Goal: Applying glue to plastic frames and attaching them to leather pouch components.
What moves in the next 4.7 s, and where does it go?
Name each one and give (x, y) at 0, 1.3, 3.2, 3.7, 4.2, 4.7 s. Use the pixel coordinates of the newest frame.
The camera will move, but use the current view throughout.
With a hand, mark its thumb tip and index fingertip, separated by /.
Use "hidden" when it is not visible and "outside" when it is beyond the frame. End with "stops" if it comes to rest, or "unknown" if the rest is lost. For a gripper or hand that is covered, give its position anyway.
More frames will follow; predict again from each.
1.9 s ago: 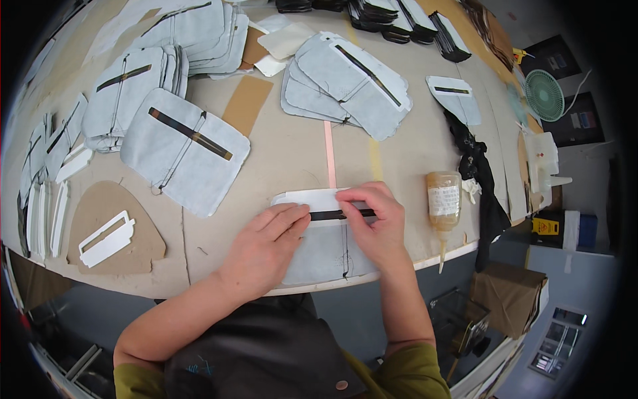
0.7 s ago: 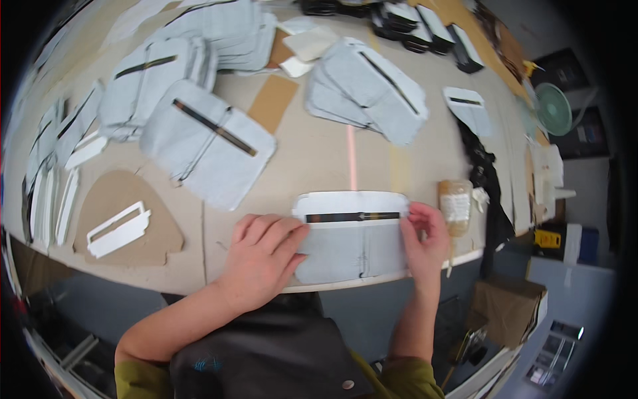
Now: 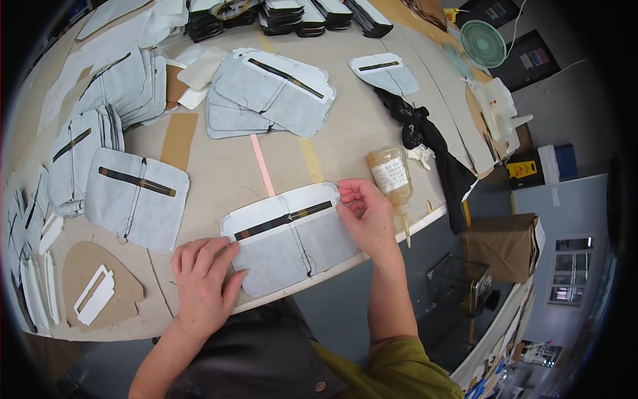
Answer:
gray zippered pouch panel with white frame: (291, 237) (287, 96) (282, 96) (316, 102) (298, 98) (298, 98)
stack of gray pouch panels with white frames: (269, 94) (269, 94) (274, 100) (307, 107) (291, 105) (291, 105)
gray zippered pouch panel: (137, 199) (131, 196) (277, 233) (286, 233) (281, 235) (287, 229)
left hand: (238, 276)/(233, 249) (181, 237)/(173, 225) (281, 249)/(272, 217) (282, 252)/(274, 222) (273, 257)/(272, 228) (281, 256)/(279, 221)
right hand: (340, 208)/(341, 185) (325, 90)/(341, 71) (306, 91)/(325, 86) (347, 99)/(362, 83) (311, 229)/(311, 208) (304, 215)/(304, 199)

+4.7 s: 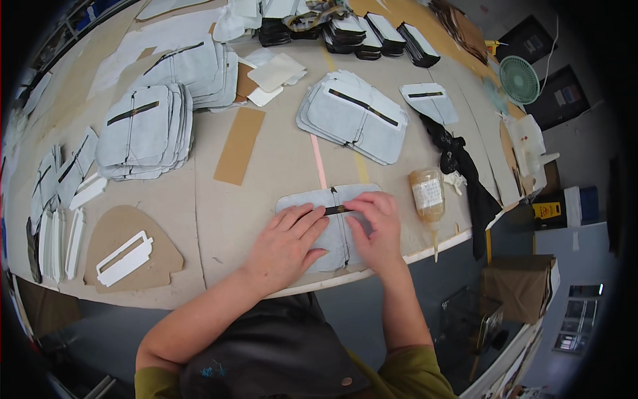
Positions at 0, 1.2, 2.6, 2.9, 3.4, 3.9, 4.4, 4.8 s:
gray zippered pouch panel: (333, 227) (333, 229) (298, 220) stops
glue squeeze bottle: (428, 196) (428, 196) (59, 200) (58, 221) (60, 224) (60, 225) (67, 218) (78, 210)
left hand: (321, 253)/(326, 221) (289, 272)/(289, 228) (129, 277)/(121, 276) (131, 277)/(122, 278) stops
right hand: (347, 219)/(350, 204) (361, 224)/(369, 185) (64, 209)/(73, 177) (66, 231)/(71, 202) (69, 234)/(71, 208) (69, 235)/(72, 212) (78, 230)/(79, 205) (88, 225)/(91, 197)

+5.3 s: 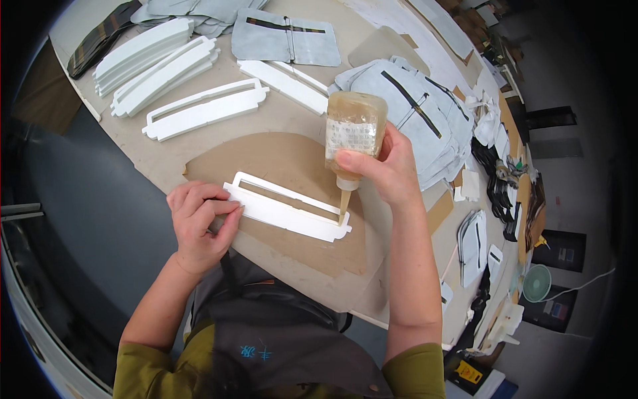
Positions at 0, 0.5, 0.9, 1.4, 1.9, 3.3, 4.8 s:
glue squeeze bottle: (354, 136) (394, 109) (264, 118) (270, 94) (307, 98) (443, 156) (337, 151)
left hand: (233, 211)/(229, 208) (239, 212)/(236, 209) (245, 212)/(242, 208) (245, 214)/(242, 210) (241, 213)/(238, 210) (242, 210)/(236, 199) (225, 201)/(223, 193)
right hand: (336, 157)/(344, 122) (402, 135)/(395, 86) (267, 155)/(293, 105) (274, 136)/(300, 93) (297, 138)/(319, 97) (464, 156)/(420, 128) (317, 177)/(337, 132)

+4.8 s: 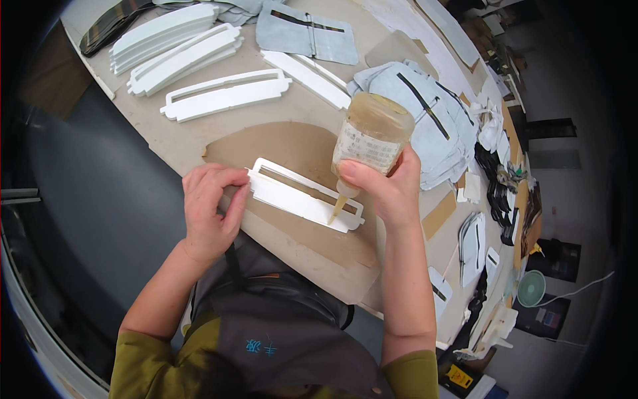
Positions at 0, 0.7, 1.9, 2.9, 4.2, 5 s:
glue squeeze bottle: (371, 141) (512, 283) (463, 317) stops
white slotted plastic frame: (305, 197) (312, 199) (306, 192) (306, 205) (439, 303) (426, 282)
left hand: (243, 187)/(244, 178) (295, 226)/(304, 215) (322, 216)/(322, 213) unknown
right hand: (342, 167)/(360, 127) (519, 281)/(511, 263) (324, 250)/(333, 224) (319, 217)/(328, 225) (452, 314)/(458, 315) (439, 287)/(439, 286)

